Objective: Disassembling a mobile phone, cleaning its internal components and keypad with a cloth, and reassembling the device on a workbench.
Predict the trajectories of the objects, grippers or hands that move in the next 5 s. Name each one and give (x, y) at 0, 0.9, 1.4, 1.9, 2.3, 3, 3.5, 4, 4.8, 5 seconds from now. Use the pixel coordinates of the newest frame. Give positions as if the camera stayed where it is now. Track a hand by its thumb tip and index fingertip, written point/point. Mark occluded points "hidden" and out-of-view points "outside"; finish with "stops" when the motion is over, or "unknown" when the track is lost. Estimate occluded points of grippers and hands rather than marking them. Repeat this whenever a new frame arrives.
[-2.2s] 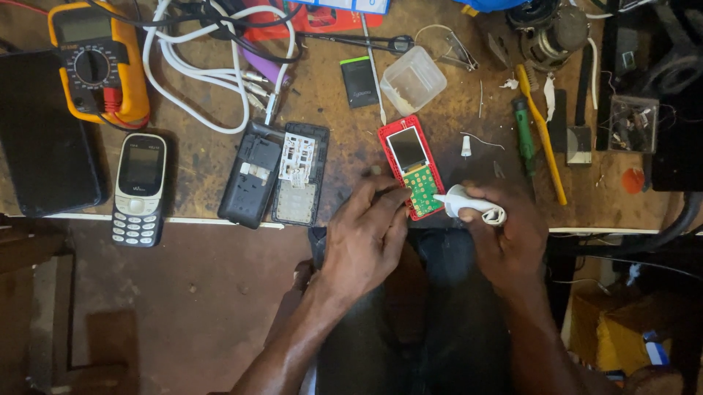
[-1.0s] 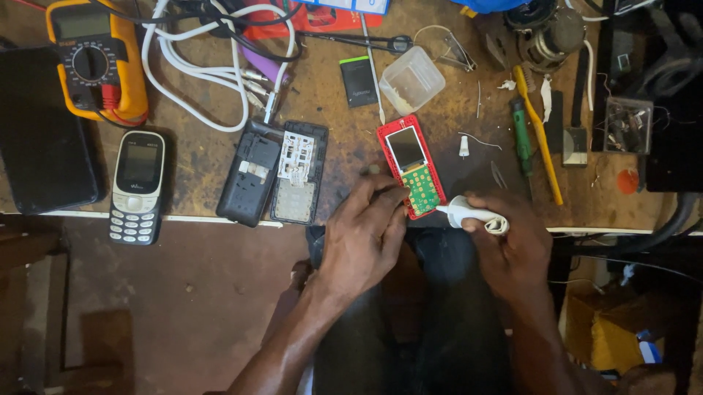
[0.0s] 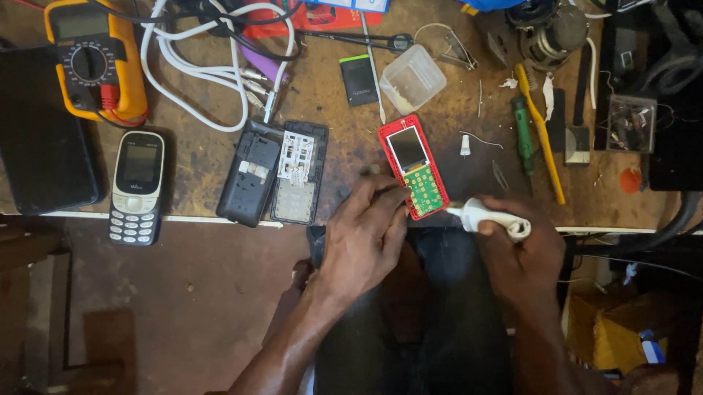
white glue tube: (491, 219) (583, 214) (475, 176) (469, 176) (457, 178) (445, 185) (461, 255) (495, 271) (460, 289) (463, 288)
left hand: (403, 207)/(409, 191) (396, 206)/(404, 184) (392, 204)/(399, 183) (397, 201)/(405, 186) (398, 202)/(408, 187) (399, 200)/(408, 187) (381, 205)/(397, 189) (469, 306)/(471, 261) (485, 307)/(472, 262) (484, 306)/(476, 262)
right hand: (484, 222)/(491, 206) (579, 212)/(579, 204) (466, 175)/(468, 160) (451, 176)/(465, 159) (443, 183)/(456, 164) (432, 188)/(444, 168) (472, 246)/(455, 242) (507, 257)/(478, 245) (475, 184)/(476, 173) (469, 157)/(463, 147)

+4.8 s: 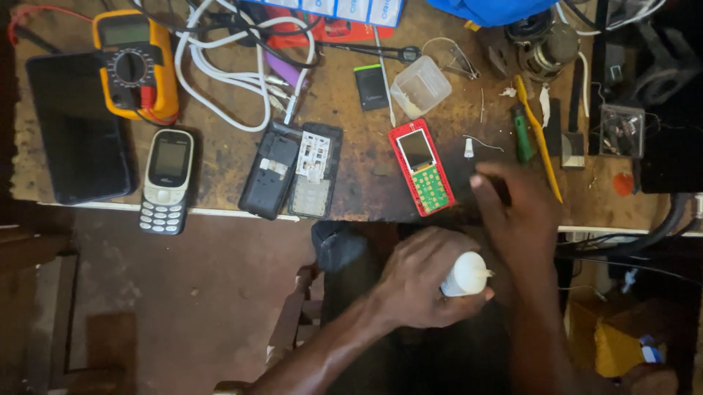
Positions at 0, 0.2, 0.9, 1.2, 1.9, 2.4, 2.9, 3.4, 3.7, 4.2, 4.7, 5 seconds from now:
white glue tube: (466, 275) (468, 277) (458, 256) (458, 253) (455, 252) (454, 253) (454, 255) (452, 254) (455, 254) (451, 258) stops
small white tube cap: (469, 147) (464, 142) (473, 156) (491, 239) (489, 240) (489, 242) (491, 245) (479, 243) stops
left hand: (490, 291)/(477, 251) (489, 292)/(480, 252) (473, 268)/(462, 238) (476, 266)/(459, 242) (460, 266)/(462, 235) (461, 268)/(462, 237) (461, 271)/(461, 238) (459, 268)/(454, 246) (461, 265)/(461, 234) (457, 264)/(457, 235) (459, 266)/(451, 242) (454, 262)/(452, 236)
right hand: (478, 182)/(479, 173) (472, 159)/(466, 150) (473, 166)/(474, 145) (499, 237)/(498, 226) (491, 240)/(491, 229) (489, 245)/(489, 229) (491, 252)/(486, 237) (469, 246)/(465, 244) (469, 246)/(476, 257) (453, 244)/(465, 239) (468, 256)/(464, 250) (454, 244)/(465, 252)

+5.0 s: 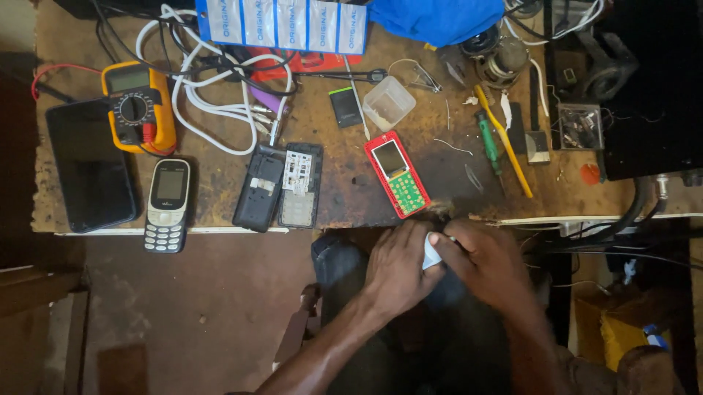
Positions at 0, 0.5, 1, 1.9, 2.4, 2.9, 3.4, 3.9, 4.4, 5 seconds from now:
white glue tube: (431, 252) (431, 254) (429, 253) (397, 241) (384, 234) (394, 242) (436, 79) (418, 69) stops
small white tube cap: (451, 239) (452, 240) (451, 237) (402, 235) (384, 225) (365, 212) (400, 51) (398, 39) stops
white perforated keypad membrane: (298, 171) (298, 171) (298, 171) (298, 171) (298, 171) (298, 171) (298, 171) (298, 171) (295, 175) (318, 155)
left hand: (436, 258)/(432, 234) (438, 258)/(432, 233) (436, 258)/(430, 233) (424, 235)/(411, 214) (408, 231)/(400, 216) (396, 234)/(404, 214) (400, 214)/(401, 195) (392, 214)/(398, 209) (388, 216)/(390, 203) (363, 208)/(371, 203)

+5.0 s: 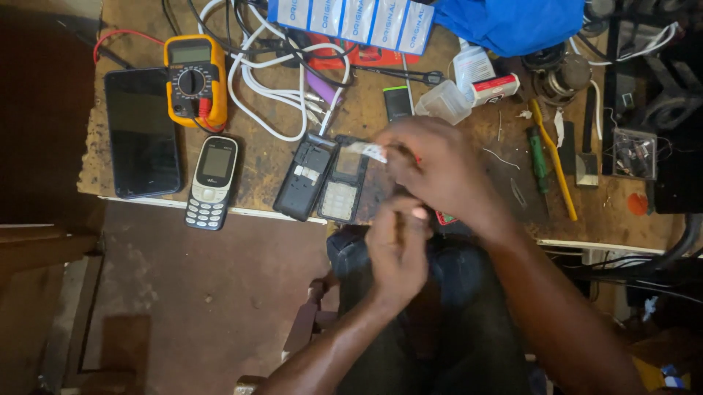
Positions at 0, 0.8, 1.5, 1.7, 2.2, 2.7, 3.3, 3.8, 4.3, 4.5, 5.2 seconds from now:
red phone body with green circuit board: (444, 215) (444, 215) (444, 215) (444, 215) (449, 179) (450, 191) stops
white perforated keypad membrane: (375, 151) (432, 199) (476, 219) (495, 220) (486, 224) (497, 225) (505, 194) (473, 237) (471, 237) (474, 238) (476, 242)
small white paper label: (357, 147) (404, 197) (342, 157) stops
left hand: (413, 210)/(420, 206) (391, 197)/(397, 200) (336, 175)/(335, 166) (390, 192)/(401, 175) (417, 207)/(430, 141) (423, 200)/(428, 149) (413, 199)/(418, 169) (460, 230)/(459, 246) (459, 229)/(458, 242) (462, 228)/(462, 240) (466, 238)/(471, 222)
right hand: (388, 153)/(381, 150) (449, 204)/(438, 186) (493, 226)/(486, 209) (510, 227)/(509, 216) (499, 230)/(493, 230) (505, 234)/(501, 230) (519, 203)/(517, 197) (488, 247)/(481, 237) (492, 247)/(490, 236) (490, 244)/(492, 237) (487, 242)/(489, 232)

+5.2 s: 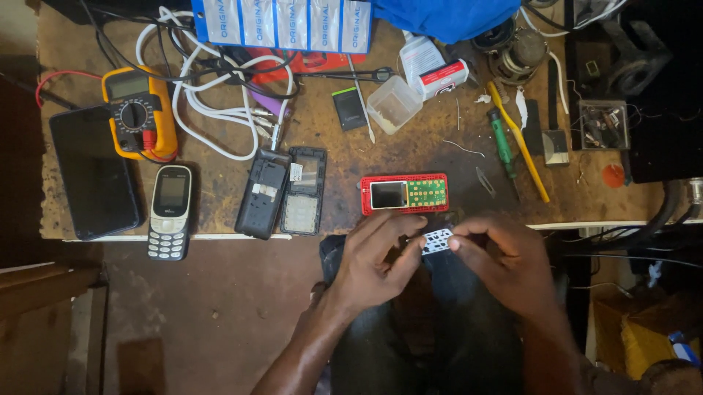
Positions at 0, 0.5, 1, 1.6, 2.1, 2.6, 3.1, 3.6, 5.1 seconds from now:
white perforated keypad membrane: (437, 240) (431, 221) (427, 246) (425, 231) (443, 208) (454, 189) (423, 206) (419, 201) (417, 201)
left hand: (423, 239)/(426, 223) (413, 231)/(414, 214) (416, 236)/(416, 237) (399, 213)/(402, 223) (407, 223)/(402, 215) (404, 214)/(404, 173) (401, 227)/(401, 186) stops
right hand: (451, 238)/(452, 228) (434, 247)/(437, 238) (437, 252)/(439, 250) (445, 247)/(443, 236) (468, 211)/(470, 204) (474, 189)/(478, 184) (448, 205)/(445, 194) (444, 198)/(439, 190) (442, 201)/(439, 193)

